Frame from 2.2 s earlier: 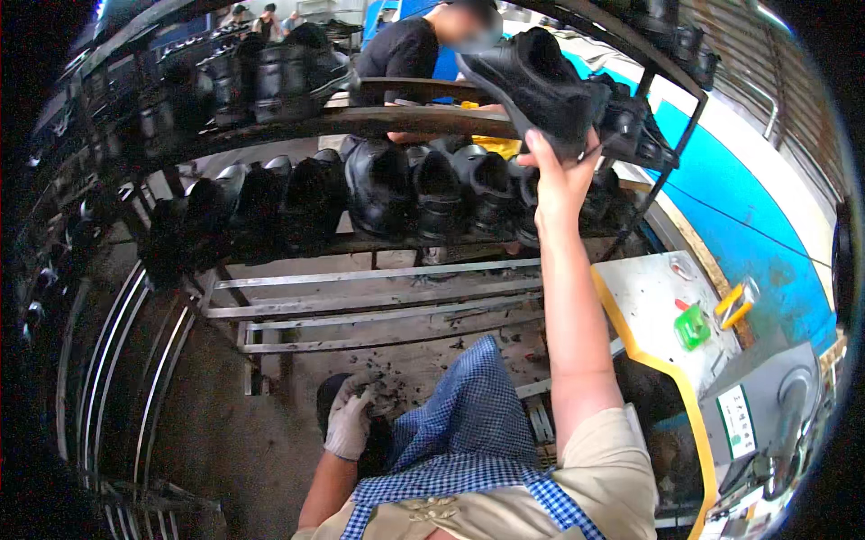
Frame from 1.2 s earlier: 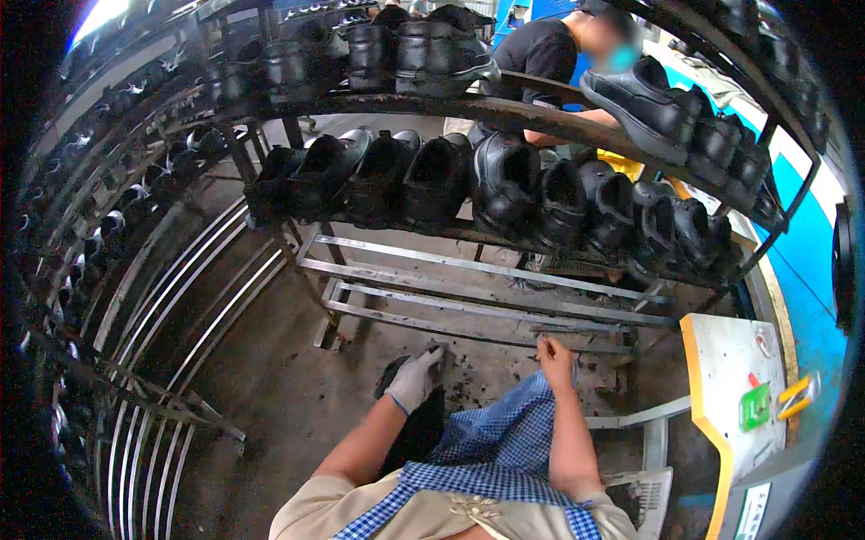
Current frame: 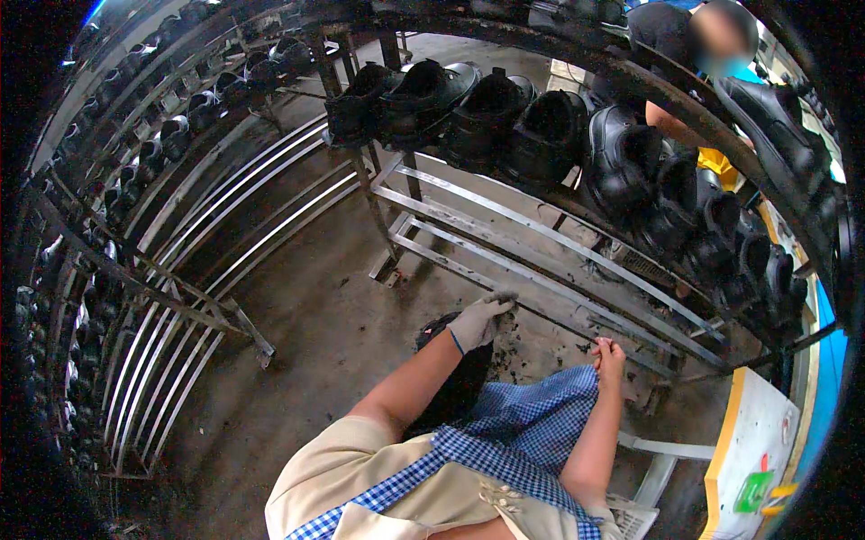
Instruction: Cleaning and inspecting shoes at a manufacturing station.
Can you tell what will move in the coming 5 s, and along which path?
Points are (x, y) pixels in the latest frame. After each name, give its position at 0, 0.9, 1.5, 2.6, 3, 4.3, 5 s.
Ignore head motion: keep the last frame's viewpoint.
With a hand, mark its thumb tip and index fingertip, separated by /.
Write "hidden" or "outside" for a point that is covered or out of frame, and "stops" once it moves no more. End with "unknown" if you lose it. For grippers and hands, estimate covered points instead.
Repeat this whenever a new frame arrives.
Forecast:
black leather shoe: hidden hidden (682, 59) (732, 205) (542, 401) (535, 346) (531, 328)
small trimming knife: (596, 339) (598, 336) hidden (791, 389) (597, 403) (587, 417) (605, 382)
left hand: (508, 303)/(516, 295) (504, 303)/(510, 293) (493, 288)/(501, 299) (503, 297)/(510, 293) (542, 388)/(556, 345) (548, 391)/(566, 365) (521, 372)/(541, 356)
right hand: (602, 338)/(596, 341) (597, 338)/(592, 339) (614, 327)/(607, 332) (772, 326)/(808, 317) (579, 408)/(604, 380) (577, 394)/(585, 376) (587, 379)/(600, 364)

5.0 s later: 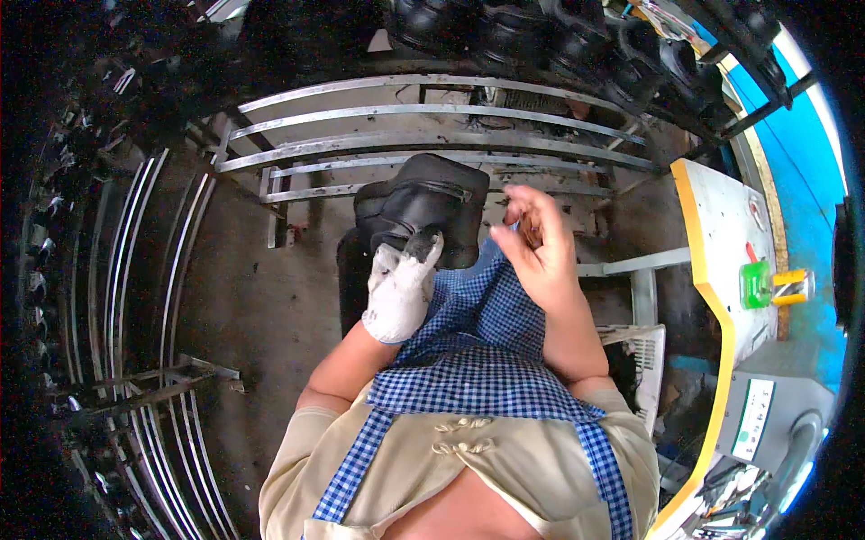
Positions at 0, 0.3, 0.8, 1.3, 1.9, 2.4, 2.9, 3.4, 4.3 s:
black leather shoe: (426, 209) (394, 208) (380, 207) (374, 210) (372, 212) (369, 214) (384, 225) (411, 226) (426, 227)
small trimming knife: (520, 227) (459, 210) (455, 209) (448, 210) (446, 214) (444, 214) (449, 170) (478, 223) (520, 204)
left hand: (427, 259)/(437, 232) (410, 275)/(413, 236) (426, 249)/(419, 226) (423, 242)/(412, 222) (418, 250)/(405, 225) (420, 248)/(404, 219) (435, 268)/(433, 233) (430, 293)/(439, 249) (447, 271)/(452, 244)
right hand: (499, 232)/(504, 210) (485, 251)/(473, 221) (476, 254)/(465, 221) (475, 253)/(460, 225) (474, 255)/(457, 228) (472, 256)/(456, 228) (466, 219)/(459, 184) (473, 222)/(474, 201) (505, 227)/(498, 212)

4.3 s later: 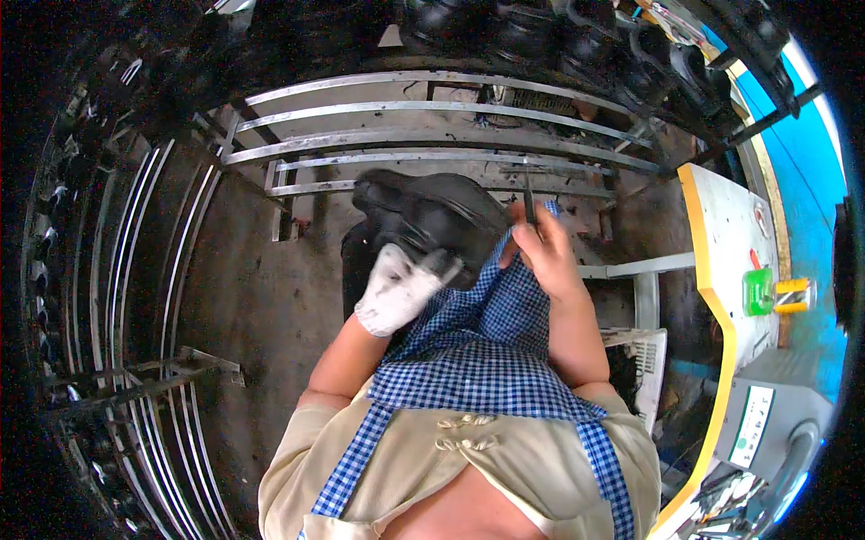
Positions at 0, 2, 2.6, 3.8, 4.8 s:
black leather shoe: (432, 223) (421, 305) (397, 286) (431, 217) (490, 177)
small trimming knife: (528, 202) (474, 303) hidden (572, 210) hidden
left hand: (453, 267)/(459, 240) (463, 298)/(468, 226) (436, 280)/(437, 217) (323, 188)/(336, 168) (356, 196)/(379, 182)
right hand: (513, 224)/(506, 210) (506, 276)/(508, 269) (502, 261)/(483, 242) (540, 249)/(527, 229) (578, 262)/(568, 209)

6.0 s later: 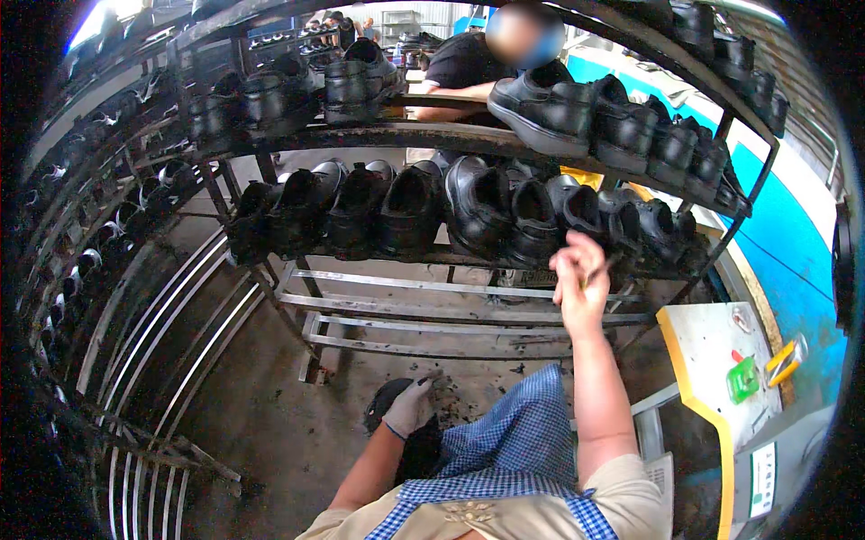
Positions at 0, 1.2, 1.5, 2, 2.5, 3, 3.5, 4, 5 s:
black leather shoe: hidden (451, 82) (455, 167) (424, 361) (454, 422) (453, 435) (460, 437) (402, 389) (473, 360)
small trimming knife: (592, 277) (540, 276) (518, 275) (484, 448) (527, 394) (492, 439) (503, 427) (530, 397) (565, 352)
left hand: (427, 382)/(441, 373) (429, 383)/(441, 374) (423, 383)/(436, 374) (397, 326)/(380, 311) (459, 407)/(452, 363) (471, 428)/(471, 385) (476, 428)/(482, 388) (341, 345)/(372, 327) (378, 357)/(382, 353)
right hand: (557, 261)/(569, 237) (449, 86)/(474, 43) (473, 274)/(491, 249) (497, 447)/(487, 434) (502, 392)/(498, 380) (521, 416)/(520, 410) (518, 412)/(521, 400) (512, 406)/(518, 389) (557, 373)/(543, 371)

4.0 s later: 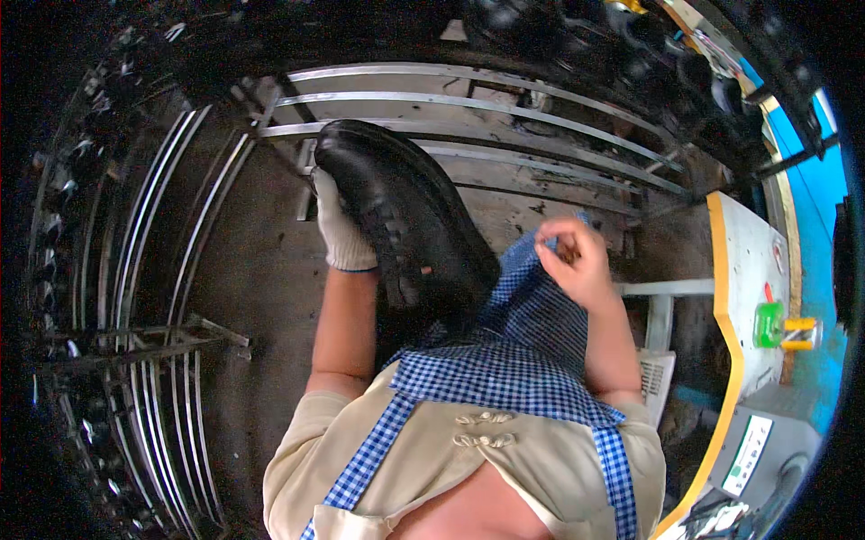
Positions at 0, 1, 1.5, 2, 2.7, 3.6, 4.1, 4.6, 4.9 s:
black leather shoe: (403, 223) (495, 191) (517, 207) (516, 210) outside outside stops
small trimming knife: (566, 255) (609, 205) (606, 225) (590, 242) hidden hidden (552, 212) stops
left hand: (321, 170)/(366, 145) (374, 182)/(383, 177) (418, 213)/(433, 205) (412, 205)/(427, 197) (431, 215)/(446, 203) (427, 214)/(444, 203) (303, 140)/(299, 110) unknown
right hand: (538, 259)/(550, 240) (597, 229)/(578, 222) (541, 253)/(584, 199) (533, 276)/(579, 193) (610, 87)/(662, 39) (525, 89)/(542, 58) (547, 220)/(550, 212) (541, 218)/(546, 213) (540, 218)/(545, 212)

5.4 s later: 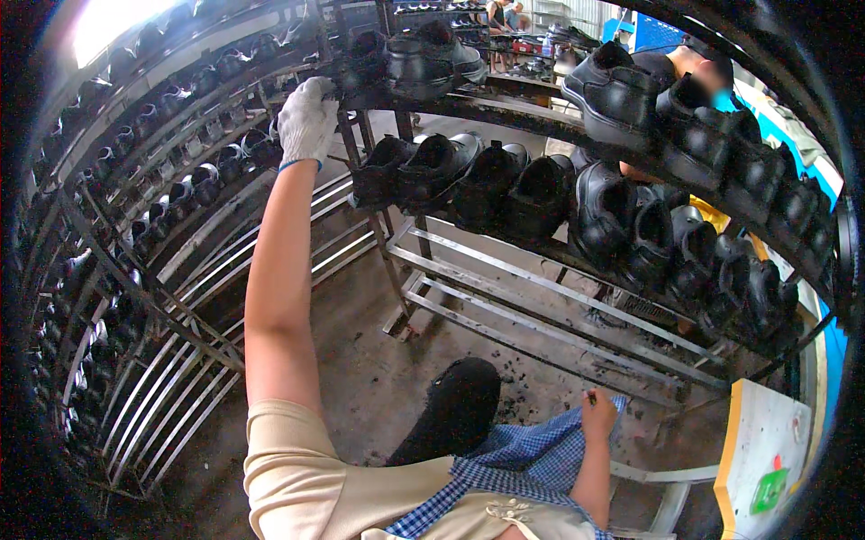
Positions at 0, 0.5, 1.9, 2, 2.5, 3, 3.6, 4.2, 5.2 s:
black leather shoe: hidden hidden hidden hidden (512, 65) (512, 65) (512, 65) (484, 91) (529, 378)
left hand: (330, 100)/(325, 85) (329, 96)/(330, 78) (337, 88)/(327, 70) (336, 88)/(327, 69) (329, 103)/(327, 88) (349, 104)/(351, 90) (465, 83)/(466, 41) (483, 77)/(482, 55) (515, 386)/(530, 361)
right hand: (586, 395)/(590, 395) (582, 396)/(589, 393) (584, 395)/(589, 395) (584, 395)/(589, 395) (585, 394)/(590, 396) (584, 395)/(589, 396) (582, 397)/(588, 397) (584, 395)/(588, 396) (551, 398)/(576, 366)

